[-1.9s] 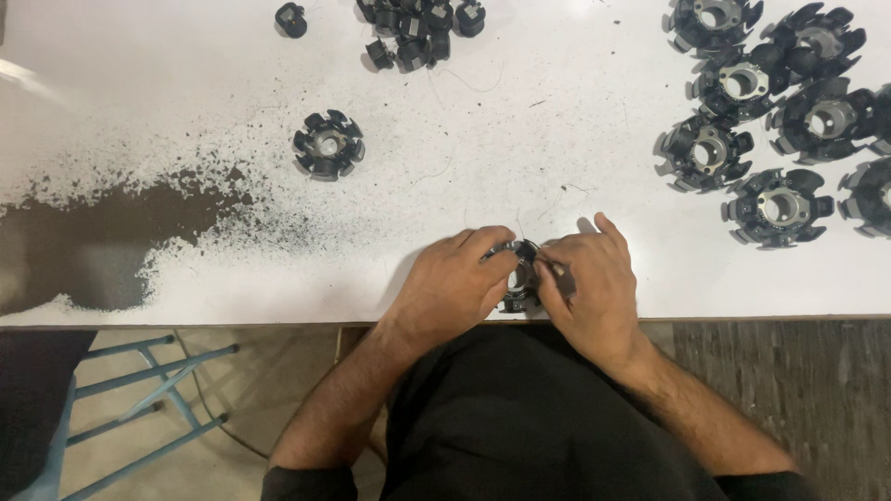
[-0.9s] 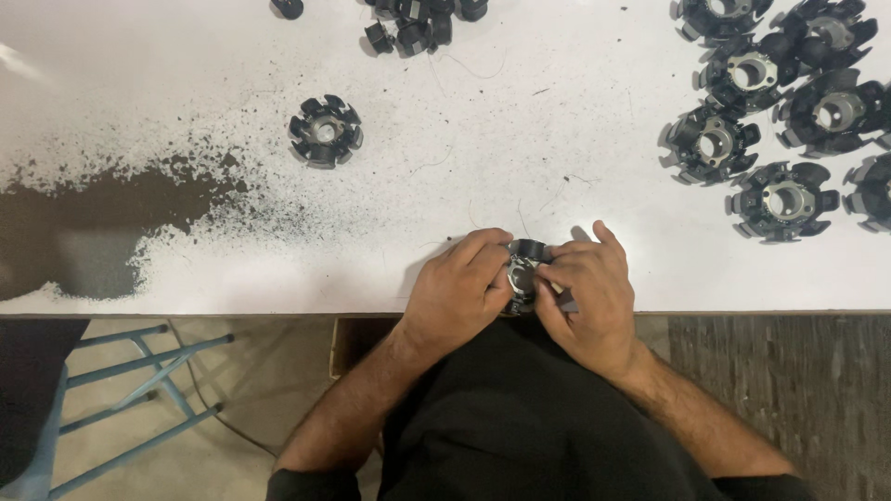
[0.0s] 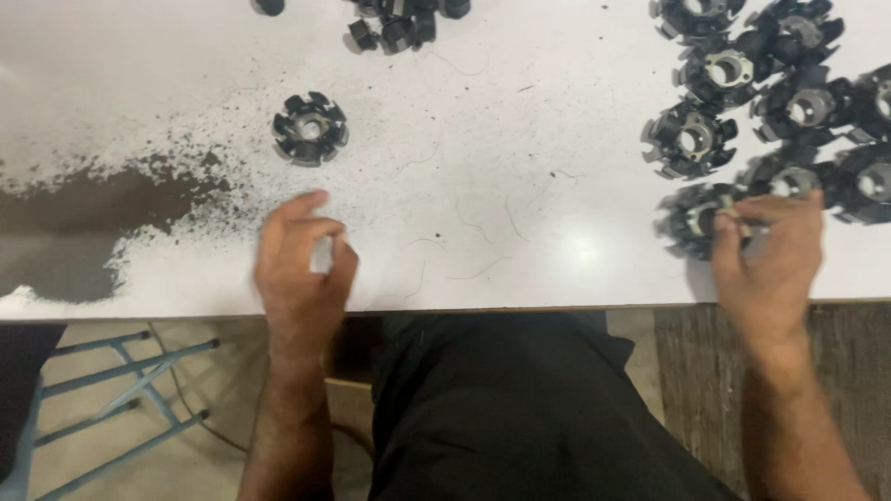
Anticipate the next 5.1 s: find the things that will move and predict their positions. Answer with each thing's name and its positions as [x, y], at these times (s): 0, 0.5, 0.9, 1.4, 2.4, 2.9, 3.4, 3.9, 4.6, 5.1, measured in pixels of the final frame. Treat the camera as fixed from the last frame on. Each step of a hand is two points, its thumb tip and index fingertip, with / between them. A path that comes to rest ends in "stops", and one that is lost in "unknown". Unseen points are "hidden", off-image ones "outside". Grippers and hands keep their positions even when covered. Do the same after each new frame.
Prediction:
small knife with pale taped handle: [729, 212] [760, 200] [602, 240] [548, 226] [541, 269] [538, 269] [539, 268] [537, 265] [546, 252] [541, 254]
black stator core with metal hub: [703, 223] [774, 174] stops
black stator core with metal hub: [309, 128] [309, 128] [490, 216] [514, 247] [504, 254] [503, 254] [507, 254] [503, 257] stops
left hand: [338, 239]/[335, 231] [373, 200]/[276, 123] [471, 242]/[464, 164] [512, 262]/[493, 237] [504, 260]/[498, 245] [497, 263]/[495, 253] [503, 256]/[495, 248] [501, 252]/[494, 243] [493, 254]/[487, 233] [482, 245]/[481, 237]
right hand: [723, 220]/[743, 223] [755, 205]/[777, 204] [598, 250]/[616, 237] [544, 232]/[553, 215] [532, 268]/[540, 255] [530, 271]/[535, 256] [530, 270]/[535, 255] [531, 270]/[531, 254] [531, 253]/[541, 242] [527, 254]/[535, 242]

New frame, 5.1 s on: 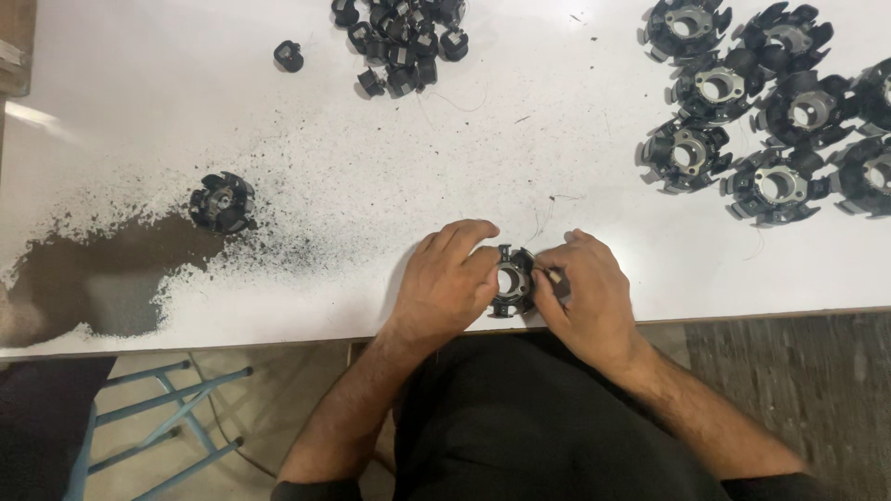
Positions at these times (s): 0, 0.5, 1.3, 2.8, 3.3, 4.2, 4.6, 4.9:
small knife with pale taped handle: [550, 274] [544, 287] [570, 273] [549, 269] [557, 267] [544, 284] stops
black stator core with metal hub: [504, 280] [515, 287] [541, 278] [635, 209] stops
black stator core with metal hub: [221, 202] [221, 202] [221, 202] [501, 277] [509, 271] stops
left hand: [491, 268]/[490, 261] [503, 274]/[502, 262] [517, 286]/[512, 269] [479, 290]/[468, 287] [514, 278]/[506, 249] [511, 276]/[507, 265] [514, 273]/[511, 262] [510, 270]/[500, 259]
right hand: [536, 275]/[543, 263] [536, 292]/[539, 280] [561, 276]/[565, 264] [539, 273]/[543, 259] [542, 270]/[551, 254] [535, 286]/[541, 273] stops

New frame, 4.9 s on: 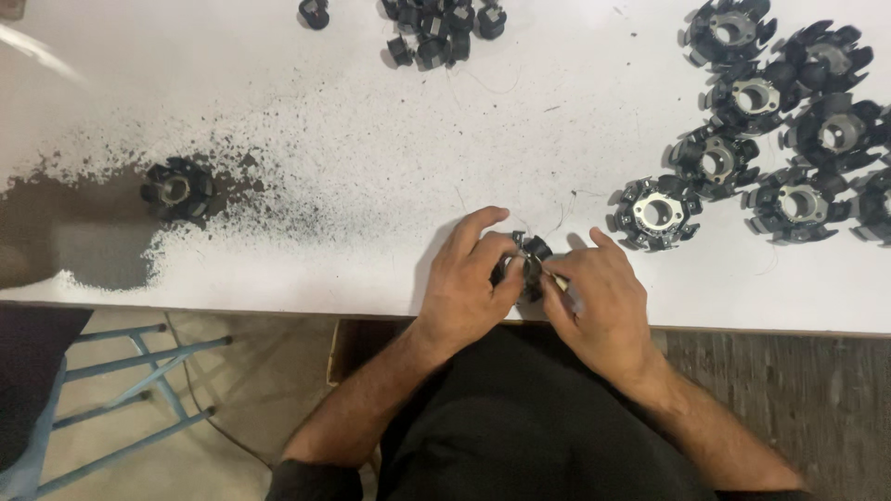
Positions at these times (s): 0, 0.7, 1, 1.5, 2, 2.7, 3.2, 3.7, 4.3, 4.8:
small knife with pale taped handle: [554, 277] [558, 269] [556, 268] [554, 266] [543, 280] [532, 274] [679, 202] [672, 168] [606, 236] [592, 246]
black stator core with metal hub: [521, 267] [515, 269] [513, 266] [513, 268] [519, 273] [521, 273] [645, 208] [775, 119] stops
black stator core with metal hub: [177, 191] [177, 191] [177, 191] [177, 191] [177, 191] [177, 191] [177, 191] [177, 191] [412, 217] [541, 256]
left hand: [518, 262]/[509, 250] [511, 254]/[509, 243] [499, 261]/[498, 233] [493, 266]/[497, 256] [499, 263]/[498, 252] [497, 275]/[501, 260] [412, 277]/[410, 268] [212, 253]/[154, 230] [462, 244]/[412, 143] [537, 297]/[529, 233]
right hand: [547, 281]/[553, 268] [545, 266]/[554, 257] [543, 265]/[553, 256] [537, 267]/[548, 255] [531, 284]/[538, 271] [533, 284]/[533, 269] [661, 202]/[674, 189] [669, 174]/[679, 157] [603, 248]/[617, 226] [589, 255]/[604, 235]

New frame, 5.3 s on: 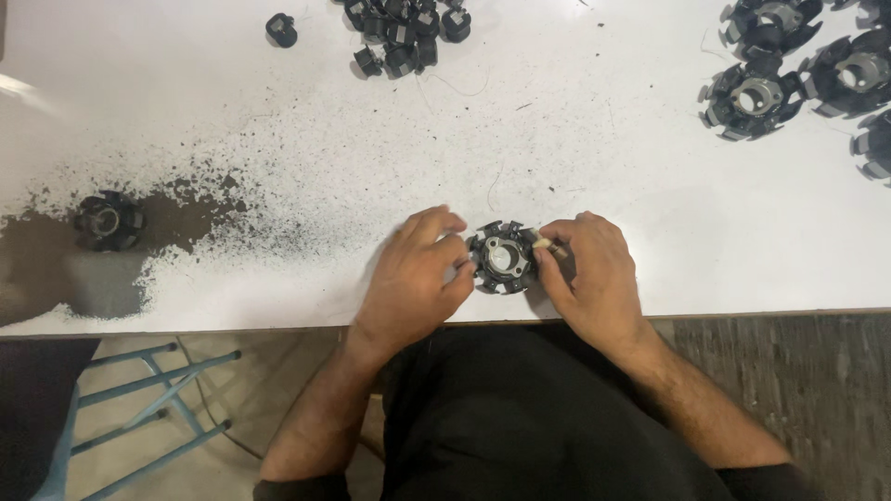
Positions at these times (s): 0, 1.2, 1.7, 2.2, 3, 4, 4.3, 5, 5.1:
small knife with pale taped handle: [547, 246] [534, 260] [542, 264] [554, 265] [550, 259] [537, 271] [532, 271] [678, 227] [665, 237]
black stator core with metal hub: [503, 257] [505, 252] [508, 253] [507, 257] [504, 260] [514, 267] [515, 268] [734, 174] [734, 174]
black stator core with metal hub: [109, 221] [109, 221] [109, 221] [109, 221] [109, 221] [109, 221] [109, 221] [402, 106] [430, 157]
left hand: [469, 270]/[456, 267] [511, 263]/[509, 250] [512, 255]/[504, 245] [503, 252]/[494, 226] [489, 247]/[493, 235] [490, 265]/[491, 246] [499, 264]/[498, 247] [438, 130]/[393, 29] [468, 185]/[420, 98]
right hand: [539, 253]/[548, 235] [528, 270]/[535, 254] [535, 267]/[540, 255] [543, 263]/[551, 251] [535, 258]/[543, 246] [529, 275]/[531, 262] [529, 274]/[527, 258] [672, 228]/[691, 218] [660, 240]/[677, 231]

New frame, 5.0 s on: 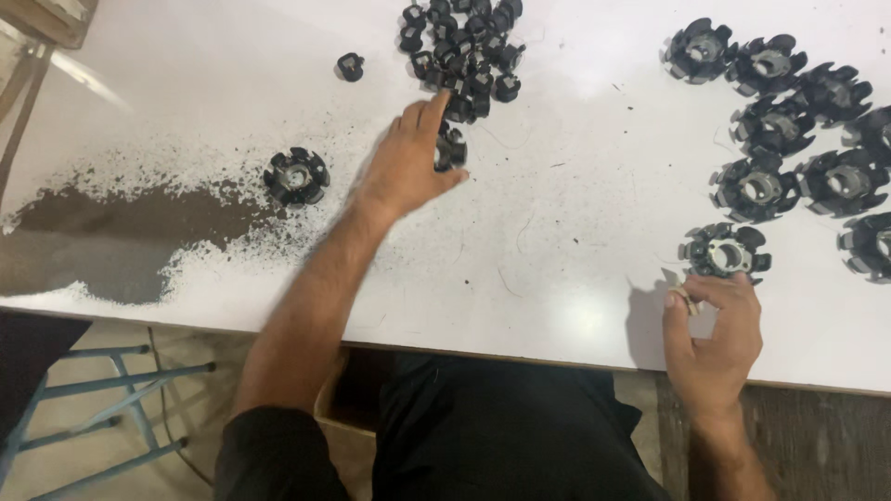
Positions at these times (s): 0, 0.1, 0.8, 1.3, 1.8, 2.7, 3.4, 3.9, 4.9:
small knife with pale taped handle: [681, 294] [669, 301] [565, 312] [572, 294] [562, 337] [555, 337] [550, 327] [567, 327] [555, 343]
black stator core with metal hub: [440, 149] [460, 197] [527, 317] [535, 301] [534, 314] [538, 315] [536, 312] [536, 318] [542, 321]
left hand: [468, 174]/[444, 82] [490, 228]/[459, 144] [521, 323]/[512, 310] [533, 315]/[520, 286] [527, 323]/[520, 308] [527, 332]/[525, 322] [522, 319]/[520, 311] [511, 306]/[514, 294] [510, 323]/[507, 310]
right hand: [676, 294]/[694, 287] [664, 304]/[681, 297] [555, 312]/[561, 300] [562, 295]/[571, 283] [552, 337]/[563, 325] [544, 340]/[552, 324] [551, 337]/[554, 324] [553, 324]/[563, 314] [545, 340]/[552, 331]

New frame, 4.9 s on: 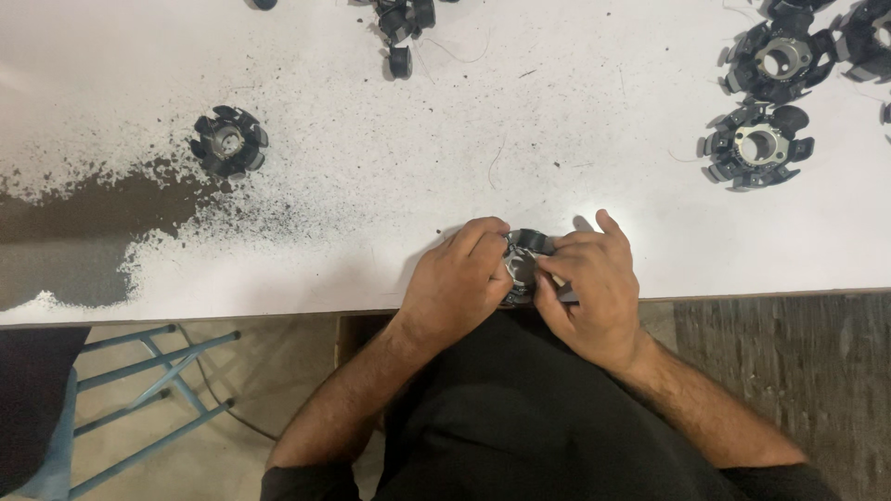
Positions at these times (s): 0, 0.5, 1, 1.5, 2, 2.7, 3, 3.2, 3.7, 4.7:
small knife with pale taped handle: [551, 277] [546, 274] [632, 272] [667, 236] [706, 194] [553, 248] [567, 255] [556, 268] stops
black stator core with metal hub: [522, 266] [524, 266] [607, 266] [878, 183] stops
black stator core with metal hub: [228, 141] [228, 141] [228, 141] [238, 139] [428, 194] [507, 254] [524, 258] stops
left hand: [502, 262]/[497, 248] [505, 264]/[502, 253] [480, 276]/[479, 267] [268, 168]/[160, 119] [459, 233]/[418, 125] [467, 279]/[453, 265] [528, 277]/[529, 253] [519, 256]/[516, 232] [516, 263]/[514, 249] [521, 252]/[517, 245]
right hand: [541, 275]/[546, 265] [538, 276]/[542, 264] [624, 267]/[635, 255] [823, 155]/[822, 152] [704, 201]/[724, 194] [548, 252]/[557, 240] [556, 262]/[569, 244] [547, 270]/[558, 253] [547, 270]/[551, 255] [548, 273]/[554, 260]

